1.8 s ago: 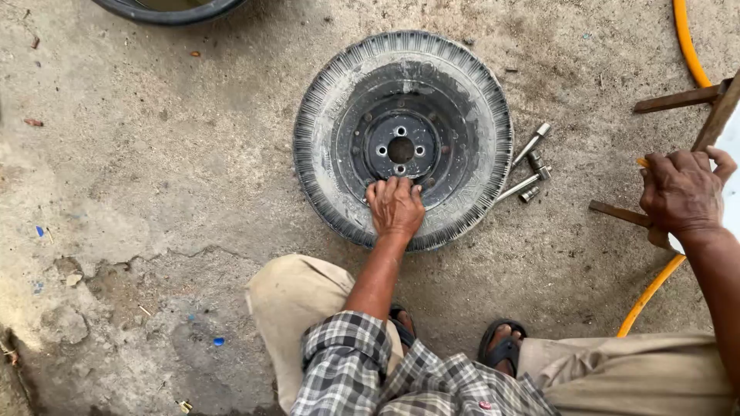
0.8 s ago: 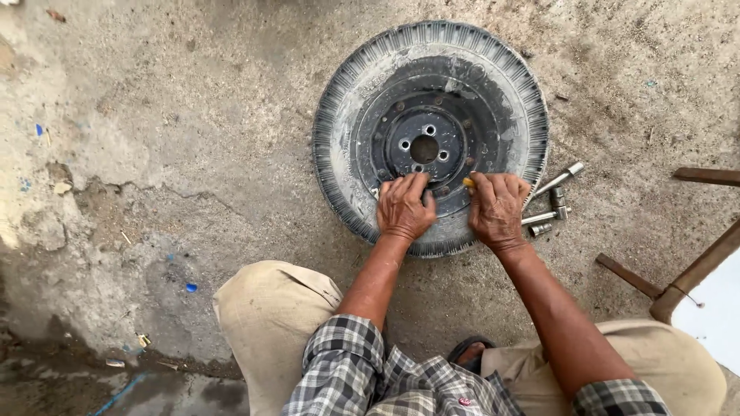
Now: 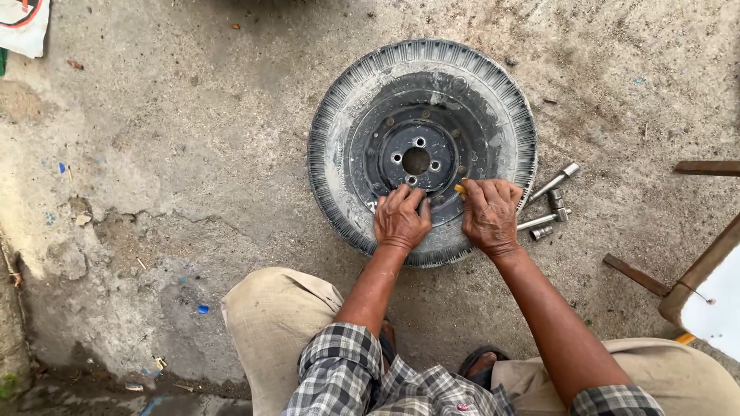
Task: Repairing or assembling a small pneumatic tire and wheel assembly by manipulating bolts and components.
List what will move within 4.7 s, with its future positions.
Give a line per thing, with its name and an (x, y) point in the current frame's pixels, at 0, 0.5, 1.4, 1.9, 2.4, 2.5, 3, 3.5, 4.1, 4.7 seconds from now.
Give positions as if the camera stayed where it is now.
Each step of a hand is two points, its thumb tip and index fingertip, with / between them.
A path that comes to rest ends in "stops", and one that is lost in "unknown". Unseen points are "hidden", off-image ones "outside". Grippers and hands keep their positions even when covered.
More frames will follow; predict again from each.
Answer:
yellow-handled valve screwdriver: (459, 190) (459, 190) (457, 184) (445, 171) (430, 179) (429, 178) (422, 184) (420, 189) (419, 190) (417, 195)
right hand: (465, 192)/(464, 179) (464, 191)/(464, 180) (461, 187)/(461, 174) (444, 180)/(446, 169) (427, 187)/(427, 165) (426, 188)/(426, 166) (423, 192)/(420, 171) (416, 195)/(415, 179) stops

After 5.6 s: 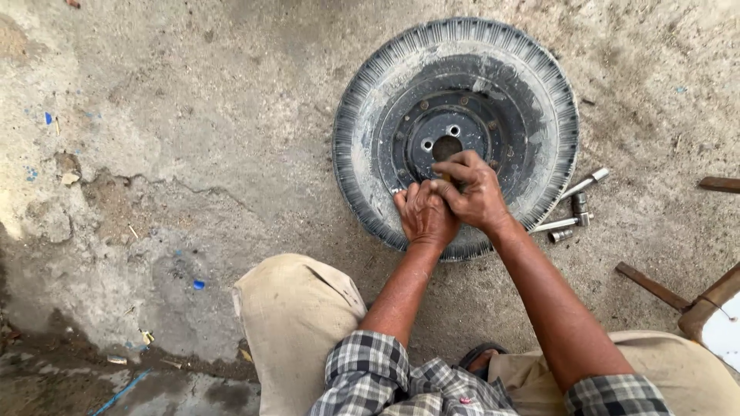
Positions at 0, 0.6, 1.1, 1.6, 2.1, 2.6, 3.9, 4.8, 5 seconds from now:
yellow-handled valve screwdriver: (445, 177) (450, 178) (445, 178) (444, 180) (443, 179) (442, 178) (546, 207) (618, 190) (616, 193)
left hand: (454, 194)/(449, 192) (455, 197)/(447, 198) (457, 198)/(446, 195) (458, 198)/(448, 196) (457, 199)/(447, 200) (456, 200)/(447, 199) (430, 159)/(431, 165) (493, 255)/(480, 182) (475, 262)/(472, 183)
right hand: (443, 177)/(436, 164) (452, 173)/(438, 161) (445, 178)/(438, 165) (445, 181)/(436, 167) (444, 181)/(434, 165) (447, 178)/(435, 162) (531, 206)/(524, 191) (604, 201)/(611, 183) (600, 199)/(618, 181)

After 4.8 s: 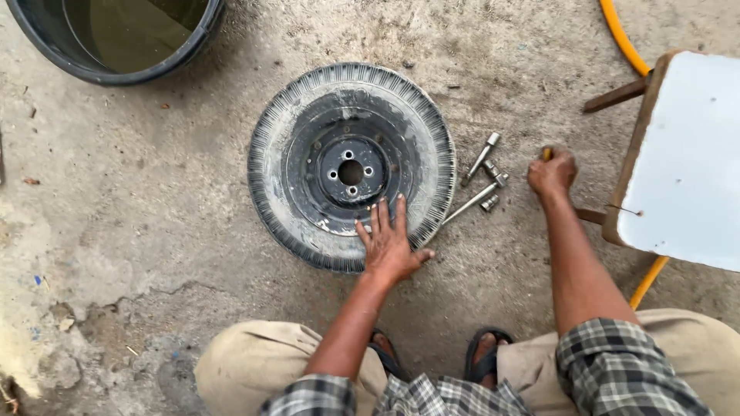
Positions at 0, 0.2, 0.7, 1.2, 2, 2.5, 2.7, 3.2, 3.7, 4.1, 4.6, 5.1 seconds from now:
small tire on steel rim: (351, 168) (351, 168) (351, 168) (351, 168) (331, 169) (339, 173) (341, 176) (354, 179) (362, 189) stops
long T-handle socket wrench: (472, 202) (472, 202) (456, 229) (506, 208) stops
short steel socket wrench: (481, 158) (481, 158) (482, 166) (503, 164) stops
left hand: (434, 255)/(398, 197) (426, 267)/(394, 200) (415, 268)/(395, 201) (306, 169)/(271, 154) (298, 130)/(251, 114) (264, 192)/(238, 194) (270, 212)/(242, 215) (276, 214)/(247, 214) (273, 273)/(240, 260) outside outside outside
right hand: (530, 170)/(530, 152) (526, 170)/(534, 148) (469, 207)/(468, 183) (420, 158)/(450, 126) (390, 142)/(429, 111) (387, 172)/(426, 119) (391, 218)/(424, 152) (392, 223)/(421, 162) (426, 234)/(443, 181) outside outside unknown

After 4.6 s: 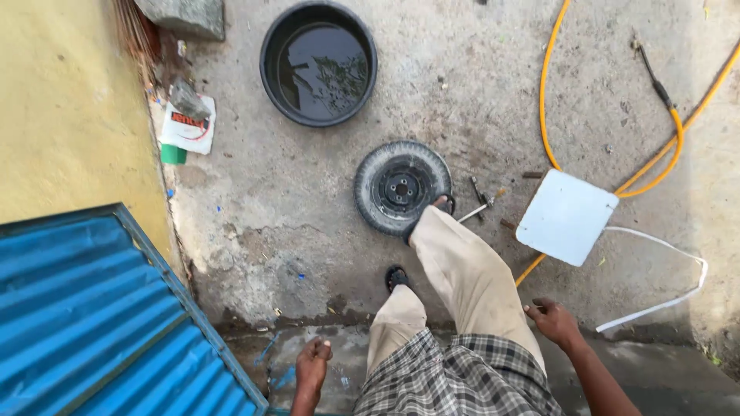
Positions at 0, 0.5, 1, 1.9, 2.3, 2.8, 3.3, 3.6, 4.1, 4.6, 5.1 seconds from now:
left hand: (327, 343)/(323, 338) (305, 269)/(299, 264) (251, 239)/(246, 236) (241, 240)/(237, 238) (247, 226)/(244, 222) (223, 234)/(222, 233) (235, 218)/(232, 218) (248, 202)/(244, 201) (238, 193)/(239, 195) (252, 191)/(250, 193) (250, 205)/(249, 206)
right hand: (526, 304)/(537, 299) (531, 206)/(542, 201) (528, 232)/(539, 229) (513, 200)/(525, 196) (521, 209)/(535, 206) (473, 222)/(489, 216) (478, 184)/(487, 175) (494, 192)/(505, 182) (492, 193)/(500, 186) (505, 163)/(517, 154) (491, 200)/(501, 194)

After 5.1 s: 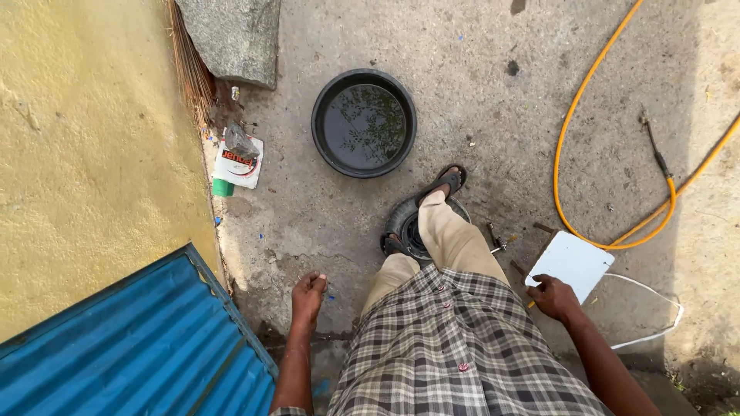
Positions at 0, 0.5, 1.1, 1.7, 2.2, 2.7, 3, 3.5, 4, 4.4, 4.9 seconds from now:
left hand: (323, 278)/(318, 273) (319, 256)/(313, 251) (328, 275)/(322, 271) (319, 291)/(318, 290) (326, 310)/(320, 308) (343, 304)/(338, 302) (309, 299)/(305, 296) (343, 291)/(336, 285) (353, 313)/(345, 307) (331, 302)/(331, 306) (352, 307)/(343, 301)
right hand: (528, 288)/(535, 280) (536, 248)/(544, 235) (524, 263)/(534, 254) (532, 305)/(537, 300) (554, 287)/(560, 279) (566, 292)/(574, 281) (549, 292)/(554, 282) (547, 311)/(554, 301) (548, 284)/(553, 273) (532, 305)/(537, 294) (531, 285)/(535, 273)

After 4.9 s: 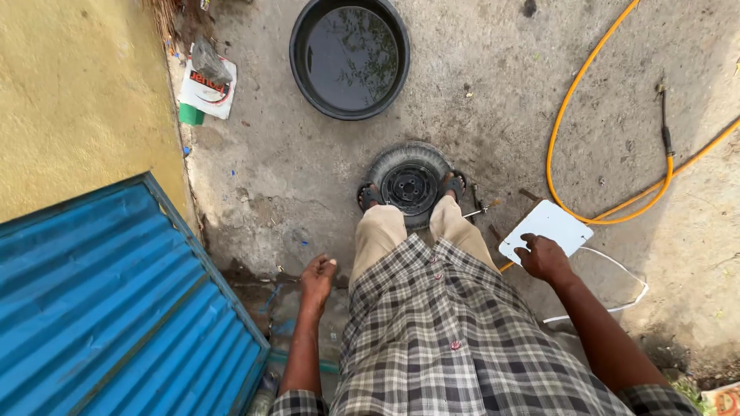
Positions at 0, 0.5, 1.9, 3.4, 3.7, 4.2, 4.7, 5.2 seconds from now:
small tire on steel rim: (410, 185) (410, 185) (410, 185) (404, 184) (407, 179) (431, 191) (425, 181) (425, 181)
left hand: (334, 268)/(325, 261) (322, 265)/(317, 262) (350, 274)/(344, 270) (350, 276)/(337, 271) (352, 273)/(339, 267) (358, 277)/(346, 266) (366, 273)/(353, 263) (350, 292)/(344, 288)
right hand: (518, 257)/(523, 245) (516, 275)/(521, 264) (501, 248)/(505, 236) (411, 185)/(413, 194) (438, 197)/(427, 199) (472, 223)/(460, 216) (475, 222)/(465, 228) (486, 313)/(489, 304)

